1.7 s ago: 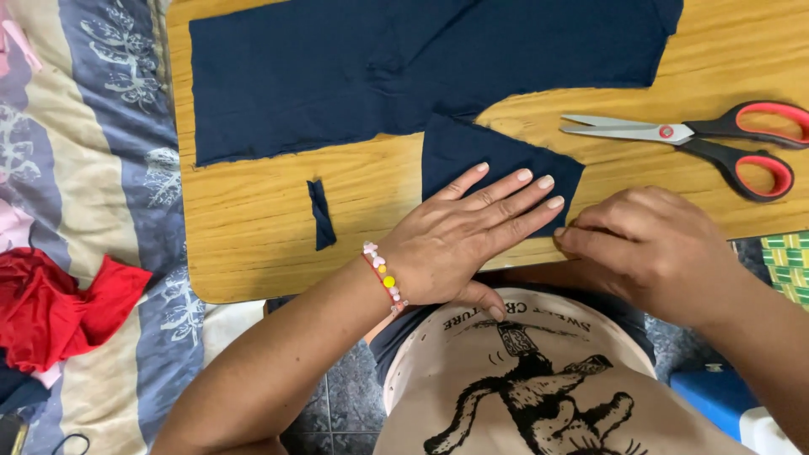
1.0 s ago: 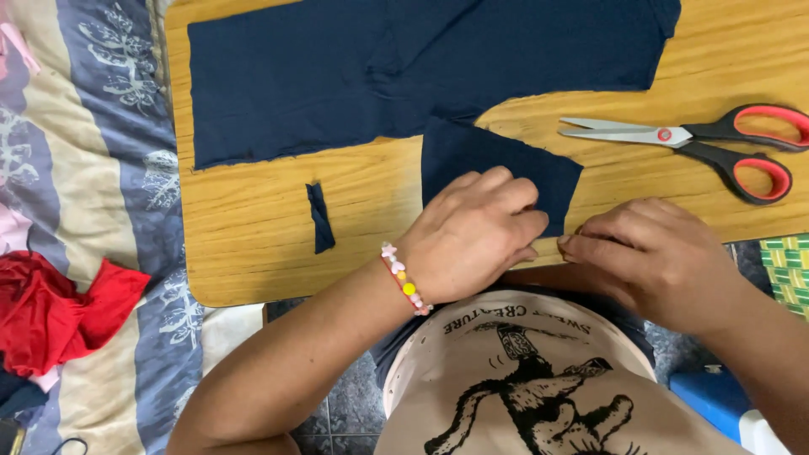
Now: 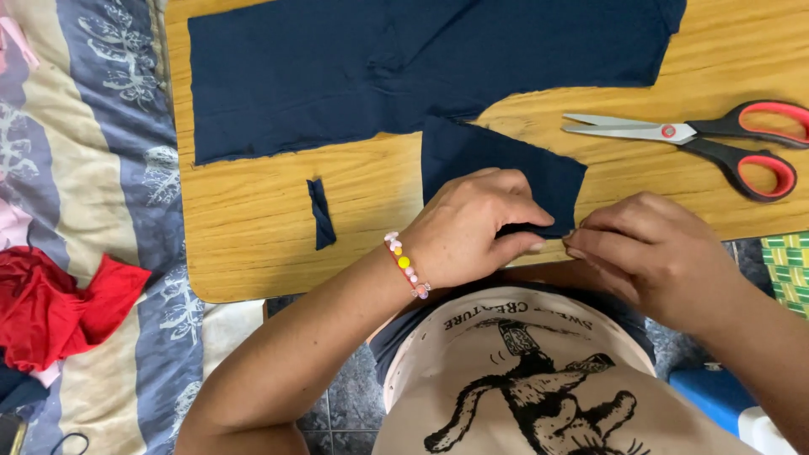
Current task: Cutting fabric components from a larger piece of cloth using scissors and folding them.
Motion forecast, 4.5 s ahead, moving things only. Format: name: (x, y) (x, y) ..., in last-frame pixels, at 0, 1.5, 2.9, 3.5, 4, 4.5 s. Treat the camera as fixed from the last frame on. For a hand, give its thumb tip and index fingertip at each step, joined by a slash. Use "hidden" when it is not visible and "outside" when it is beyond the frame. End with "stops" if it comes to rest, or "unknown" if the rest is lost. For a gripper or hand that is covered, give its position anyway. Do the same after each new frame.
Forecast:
scissors with black and red handles: (691, 133) (691, 133) (691, 133) (691, 133) (692, 132) (704, 171)
small navy fabric sleeve piece: (496, 169) (504, 175) (496, 193) (499, 172) (499, 182) (503, 190)
left hand: (542, 242)/(554, 225) (549, 237)/(542, 244) (453, 252)/(457, 249) (486, 333)/(530, 202) (506, 328)/(575, 216) (509, 337)/(589, 234)
right hand: (576, 259)/(570, 238) (579, 258)/(570, 237) (573, 257)/(567, 241) (545, 310)/(531, 230) (735, 168)/(727, 127) (766, 226)/(777, 169)

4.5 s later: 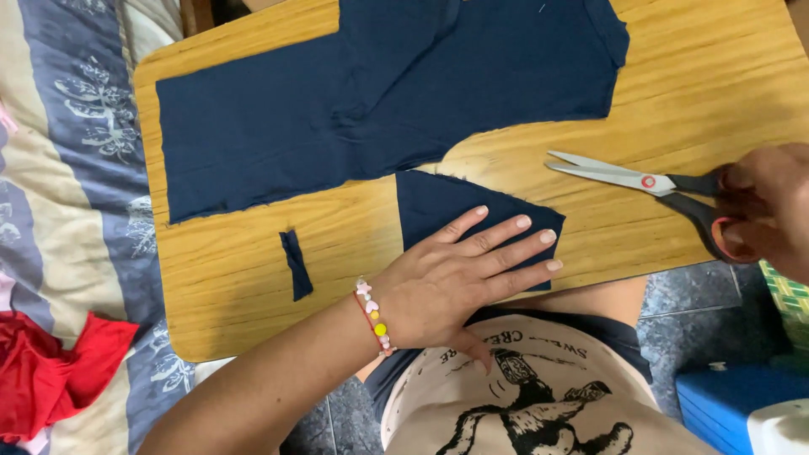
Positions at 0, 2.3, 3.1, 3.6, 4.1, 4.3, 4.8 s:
scissors with black and red handles: (670, 186) (709, 287) (669, 295) (666, 295) (668, 288) (663, 292) (660, 288)
small navy fabric sleeve piece: (470, 227) (503, 252) (490, 235) stops
left hand: (490, 374)/(555, 268) (552, 235)/(549, 237) (525, 361)/(577, 293) (522, 367)/(577, 292) (516, 364)/(579, 292) stops
right hand: (735, 237)/(738, 181) (773, 372)/(789, 325) (717, 375)/(725, 343) (686, 373)/(738, 335) (693, 358)/(754, 333) (698, 376)/(735, 333) (688, 363)/(741, 325)

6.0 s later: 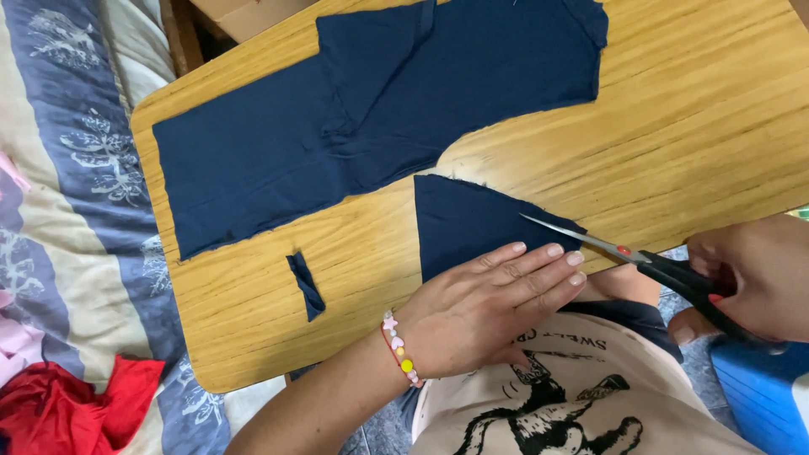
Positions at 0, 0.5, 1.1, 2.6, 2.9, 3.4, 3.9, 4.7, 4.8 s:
scissors with black and red handles: (645, 259) (638, 254) (624, 246) (620, 235) (626, 235) (618, 224) (588, 184) (545, 177) (543, 173)
small navy fabric sleeve piece: (480, 235) (480, 234) (480, 234) (482, 253) (488, 254) (475, 256) (434, 226) (405, 228) (403, 229)
left hand: (523, 365)/(579, 281) (524, 371)/(577, 280) (521, 371)/(575, 279) (440, 215)/(439, 163) (481, 229)/(488, 197) (447, 230)/(443, 208) (397, 192)/(398, 187) (408, 186)/(409, 173) (406, 187)/(407, 174)
right hand: (673, 334)/(725, 287) (660, 324)/(722, 281) (646, 319)/(706, 272) (639, 308)/(685, 260) (645, 306)/(659, 228) (635, 293)/(691, 239) (607, 251)/(661, 201) (565, 234)/(606, 177) (563, 233)/(601, 174)

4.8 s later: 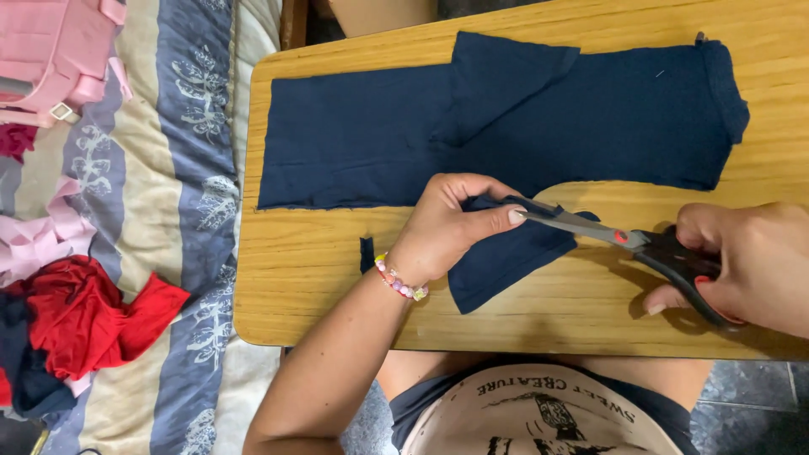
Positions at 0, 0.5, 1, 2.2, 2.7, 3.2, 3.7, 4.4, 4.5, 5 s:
scissors with black and red handles: (641, 243) (615, 230) (629, 232) (647, 224) (636, 226) (620, 220) (615, 217) (625, 220) (624, 220) (612, 213)
left hand: (525, 215)/(527, 203) (526, 227)/(528, 213) (521, 218)/(523, 206) (503, 217)/(509, 185) (516, 214)/(512, 197) (515, 221)/(503, 209) (520, 225)/(517, 206) (509, 216)/(504, 198) (509, 214)/(503, 199) (514, 223)/(509, 205)
right hand: (644, 307)/(705, 263) (622, 302)/(672, 239) (632, 292)/(690, 255) (642, 289)/(709, 250) (634, 291)/(694, 243) (619, 284)/(675, 238) (620, 286)/(674, 233) (623, 281)/(690, 240) (622, 282)/(692, 240) (611, 279)/(670, 233)

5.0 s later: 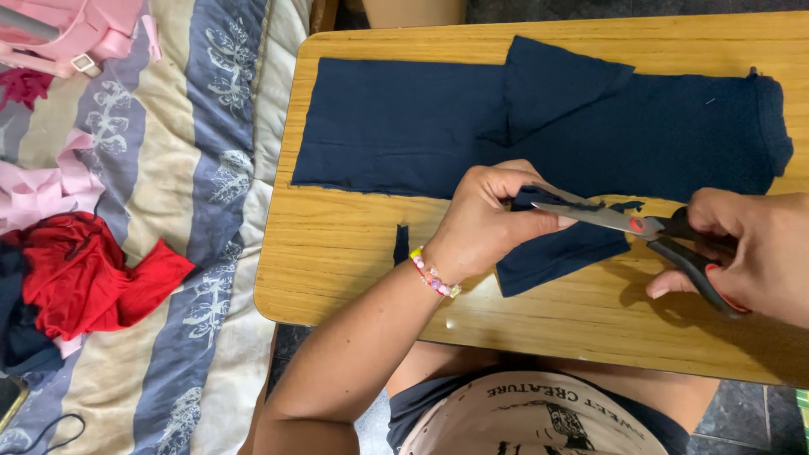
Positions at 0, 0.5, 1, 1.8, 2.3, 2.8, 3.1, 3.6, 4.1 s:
scissors with black and red handles: (656, 229) (664, 231) (655, 229) (648, 224) (661, 221) (653, 220) (652, 221) (641, 222) (638, 223)
left hand: (573, 224)/(571, 205) (571, 217)/(570, 196) (568, 224)/(558, 213) (572, 225)/(560, 220) (559, 212)/(542, 203) (563, 219)/(553, 210) stops
right hand: (648, 293)/(715, 254) (654, 290)/(726, 260) (650, 295)/(714, 248) (644, 286)/(708, 244) (654, 281)/(736, 246) (649, 282)/(724, 240) (645, 281)/(730, 241) (637, 280)/(704, 248) (634, 282)/(705, 248)

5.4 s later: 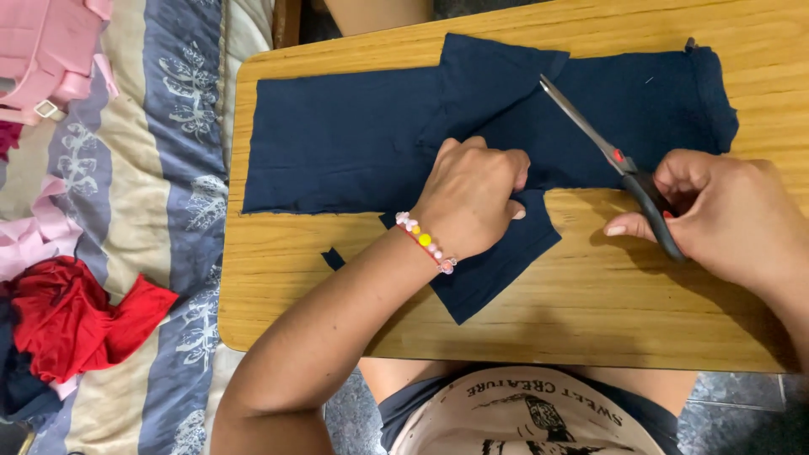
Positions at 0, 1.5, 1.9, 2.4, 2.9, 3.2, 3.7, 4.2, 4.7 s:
scissors with black and red handles: (629, 172) (650, 213) (691, 220) (757, 191) outside (798, 160) outside stops
small navy fabric sleeve piece: (487, 259) (497, 253) (504, 257) (571, 225) (492, 303) (518, 284) (521, 283) (555, 286) (538, 272)
left hand: (515, 211)/(514, 196) (550, 213)/(527, 217) (551, 210)/(508, 221) (661, 171)/(681, 158) (537, 313)/(543, 288) (588, 280)/(561, 252) (605, 239)/(588, 238) (623, 230)/(671, 184) (509, 327)/(525, 324)
right hand: (606, 228)/(662, 215) (628, 291)/(664, 256) (677, 292)/(721, 240) unknown

